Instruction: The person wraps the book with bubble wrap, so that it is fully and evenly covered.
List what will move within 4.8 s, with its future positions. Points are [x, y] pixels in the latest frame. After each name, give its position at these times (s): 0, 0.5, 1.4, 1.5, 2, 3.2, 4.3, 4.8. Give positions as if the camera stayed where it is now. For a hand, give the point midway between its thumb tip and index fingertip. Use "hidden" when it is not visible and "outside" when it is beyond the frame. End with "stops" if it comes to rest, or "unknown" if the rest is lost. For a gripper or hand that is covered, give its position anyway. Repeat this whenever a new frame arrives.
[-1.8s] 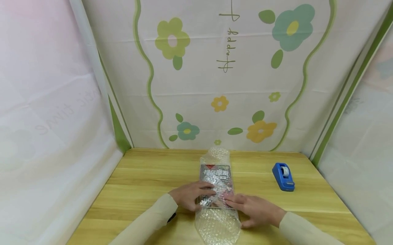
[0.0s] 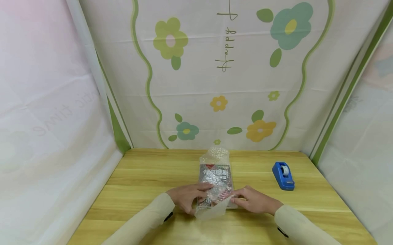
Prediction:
left hand: [196, 211] [198, 211] [204, 207] [208, 200] [205, 200] [209, 189] [209, 187] [208, 186]
right hand: [228, 202] [231, 203] [230, 197] [230, 197] [231, 194] [225, 186] [222, 186] [221, 185]

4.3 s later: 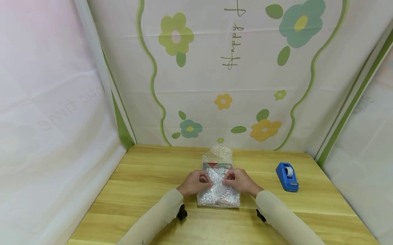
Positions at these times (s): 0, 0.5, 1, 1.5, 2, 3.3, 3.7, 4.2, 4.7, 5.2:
left hand: [211, 186] [210, 185] [210, 185] [218, 192] [221, 193] [221, 194] stops
right hand: [224, 185] [224, 184] [223, 184] [223, 183] [224, 184] [224, 194] [223, 194] [224, 193] [224, 182] [231, 162]

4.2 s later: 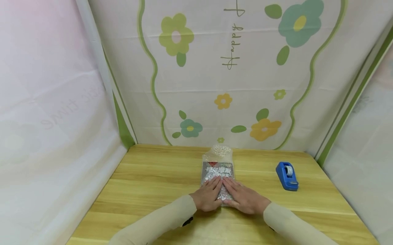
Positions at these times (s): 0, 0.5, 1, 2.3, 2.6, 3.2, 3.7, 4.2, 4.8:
right hand: [224, 192] [224, 181] [231, 162] [230, 160] [229, 161] [229, 162] [228, 160] [226, 156] [230, 161]

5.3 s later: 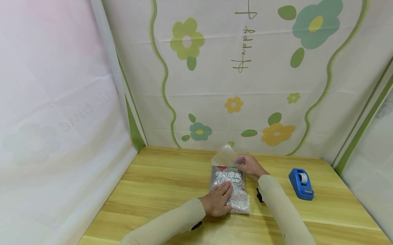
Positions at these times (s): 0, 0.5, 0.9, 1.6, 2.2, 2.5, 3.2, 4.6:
left hand: [234, 198] [234, 198] [233, 198] [232, 196] [227, 194] [216, 175] unknown
right hand: [236, 166] [231, 167] [231, 171] [230, 174] stops

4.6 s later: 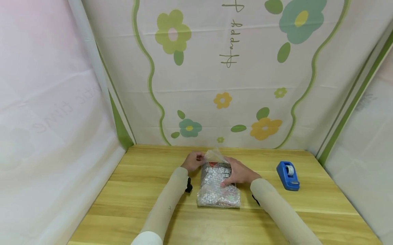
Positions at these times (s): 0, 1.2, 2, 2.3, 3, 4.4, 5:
left hand: [205, 162] [208, 163] [208, 164] [207, 165] [206, 167] [214, 175] [215, 177]
right hand: [220, 171] [222, 172] [220, 173] [220, 175] [220, 175] [220, 176] [219, 179]

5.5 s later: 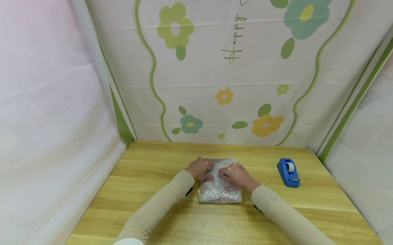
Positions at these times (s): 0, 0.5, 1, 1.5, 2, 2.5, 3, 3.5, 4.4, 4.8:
left hand: [215, 172] [215, 173] [216, 172] [215, 171] [216, 177] [217, 183] [217, 184] stops
right hand: [220, 177] [221, 180] [221, 181] [216, 188] [216, 193] [217, 193] [221, 192] [223, 193] [233, 185] [258, 182]

